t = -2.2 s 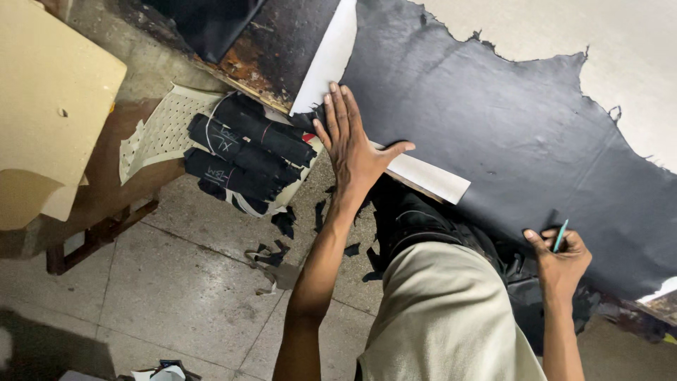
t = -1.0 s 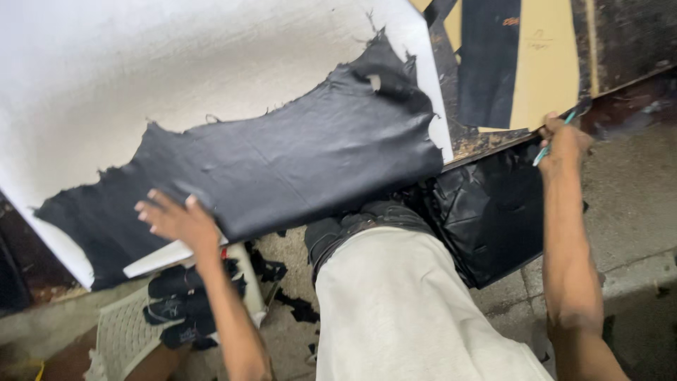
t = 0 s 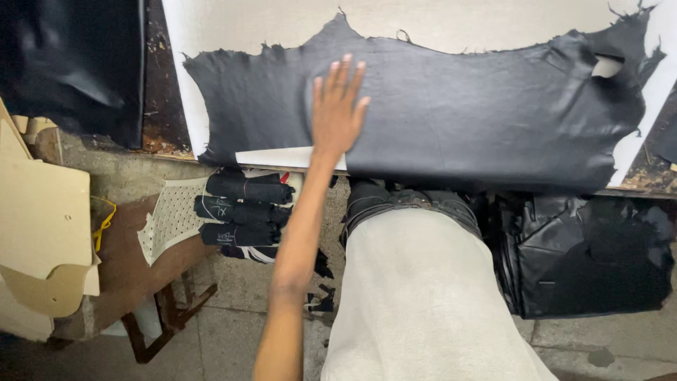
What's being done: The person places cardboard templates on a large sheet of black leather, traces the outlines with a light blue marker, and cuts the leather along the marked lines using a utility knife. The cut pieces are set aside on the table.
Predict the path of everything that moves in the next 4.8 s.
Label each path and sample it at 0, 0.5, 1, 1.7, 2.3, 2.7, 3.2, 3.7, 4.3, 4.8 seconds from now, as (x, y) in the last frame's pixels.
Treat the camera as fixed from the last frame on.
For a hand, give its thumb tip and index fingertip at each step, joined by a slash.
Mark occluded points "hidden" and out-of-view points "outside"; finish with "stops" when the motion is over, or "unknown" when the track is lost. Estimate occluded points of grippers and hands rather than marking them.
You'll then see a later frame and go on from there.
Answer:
large black leather sheet: (434, 111) (434, 111) (346, 61) (338, 40) (416, 134) stops
long tan cardboard template: (593, 148) (508, 149) (490, 120) (402, 91) (331, 78) (309, 76) (265, 142) (346, 89) (359, 86) (353, 86)
teal utility knife: outside (604, 229) (600, 169) (517, 112) (494, 103) (464, 87) (271, 278) (497, 98) (492, 102) (486, 103)
left hand: (366, 99)/(359, 67) (222, 118)/(210, 97) (200, 120)/(202, 105) (195, 127)/(178, 103) (225, 120)/(209, 97) (244, 118)/(198, 103) (255, 116)/(202, 94) (263, 127)/(206, 105) (265, 125)/(213, 101) (269, 127)/(212, 104)
right hand: (676, 225)/outside (626, 189)/(620, 184) (602, 140)/(593, 135) (520, 78)/(511, 90) (489, 73)/(484, 82) (451, 70)/(446, 80) (291, 241)/(281, 236) (474, 97)/(485, 86) (471, 106)/(483, 91) (467, 109)/(478, 92)

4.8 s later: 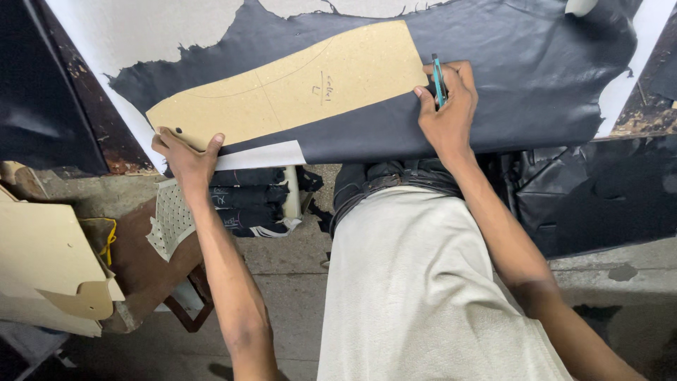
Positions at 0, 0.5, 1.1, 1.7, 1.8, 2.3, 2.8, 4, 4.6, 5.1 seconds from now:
long tan cardboard template: (288, 90) (272, 89) (254, 95) (284, 105) (286, 91) (269, 82) stops
teal utility knife: (438, 81) (430, 108) (434, 100) (226, 93) (169, 139) (130, 84) hidden (117, 47) (134, 99) (259, 19)
left hand: (223, 137)/(156, 126) (219, 128)/(147, 123) (205, 127)/(133, 122) (256, 140)/(173, 130) (256, 136)/(183, 124) (243, 122)/(203, 107) (248, 123)/(191, 106) (245, 121)/(190, 102) (251, 119)/(201, 103) (246, 124)/(172, 106)
right hand: (419, 90)/(426, 71) (378, 111)/(388, 98) (411, 103)/(416, 93) (243, 103)/(232, 93) (191, 135)/(167, 129) (170, 122)/(158, 141) (124, 77)/(109, 92) (157, 88)/(147, 101) (148, 98)/(120, 94) (228, 80)/(191, 57)

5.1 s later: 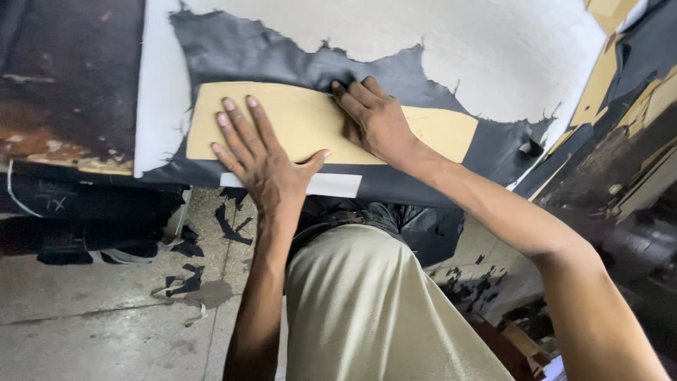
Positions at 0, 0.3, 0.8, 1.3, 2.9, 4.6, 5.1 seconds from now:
long tan cardboard template: (328, 127) (328, 127) (328, 127) (328, 127) (328, 127) (328, 127) (169, 197)
teal utility knife: (425, 102) (515, 111) (560, 81) (530, 172) (456, 156) (520, 155) (528, 147)
long ragged leather offcut: hidden hidden (381, 45) (399, 91) hidden hidden hidden
left hand: (329, 155)/(243, 101) (330, 142)/(234, 85) (321, 91)/(295, 40) (341, 160)/(348, 152) (181, 79)/(254, 36) (274, 71)/(207, 29) outside
right hand: (352, 119)/(336, 85) (466, 111)/(464, 86) (566, 100)/(566, 83) (527, 167)/(526, 164) (411, 167)/(394, 139) (487, 134)/(495, 124) unknown

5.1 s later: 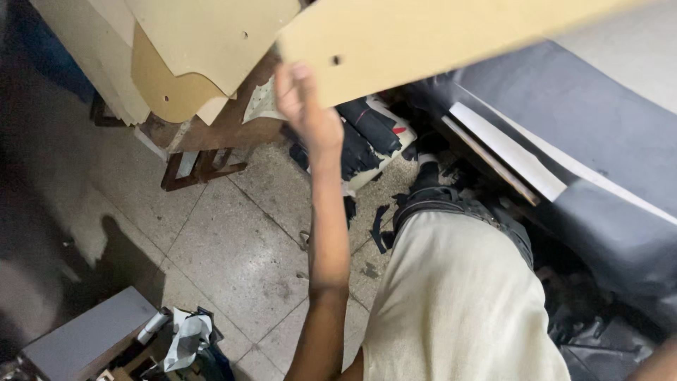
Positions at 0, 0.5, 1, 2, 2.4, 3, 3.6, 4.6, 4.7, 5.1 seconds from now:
large black leather sheet: (619, 233) (619, 233) outside outside outside outside outside outside outside outside
long tan cardboard template: (455, 32) (214, 27) (274, 18) stops
teal utility knife: outside outside outside outside outside (566, 128) (532, 98) (605, 151) (612, 156) (643, 179)
long black leather panel: (577, 116) (614, 126) (638, 133) (600, 109) (664, 120) outside outside hidden hidden hidden
small black leather scrap: hidden hidden (473, 93) (482, 87) (482, 89) (507, 102) (523, 94) (522, 120) (513, 123) (530, 111)
left hand: (310, 70)/(322, 65) (253, 93)/(253, 88) (469, 84)/(465, 58) (485, 71)/(476, 71) (484, 69)/(477, 69) (515, 83)/(502, 82) (533, 78)/(514, 77) (529, 142)/(534, 117) (529, 140)/(528, 119) (545, 129)/(538, 117)

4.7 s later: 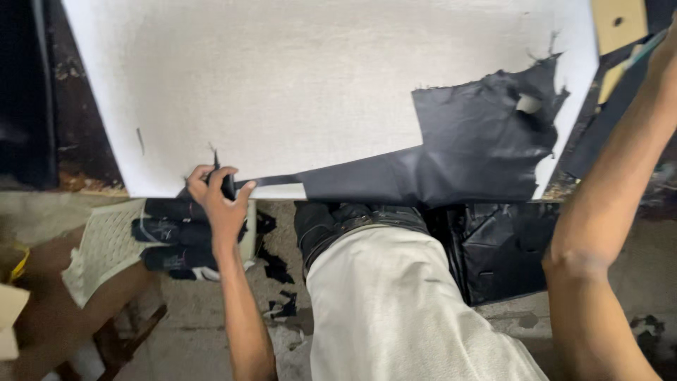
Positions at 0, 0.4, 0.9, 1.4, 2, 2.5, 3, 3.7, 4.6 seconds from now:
large black leather sheet: (465, 148) (462, 131) (462, 144) (459, 145) (459, 145) (440, 145) (356, 83) (369, 89) (351, 100)
teal utility knife: (294, 160) (321, 159) (302, 167) (301, 164) (343, 119) (429, 79) (447, 5) (484, 130) (476, 162)
small black leather scrap: (228, 185) (231, 170) (241, 163) (237, 167) (199, 196) hidden hidden hidden hidden
left hand: (253, 183)/(236, 175) (253, 171)/(240, 169) (253, 166)/(242, 173) (247, 161)/(237, 168) (205, 191)/(194, 199) (308, 182)/(304, 193) (201, 80)/(208, 80) (244, 158)/(241, 167) (430, 112)/(424, 68)

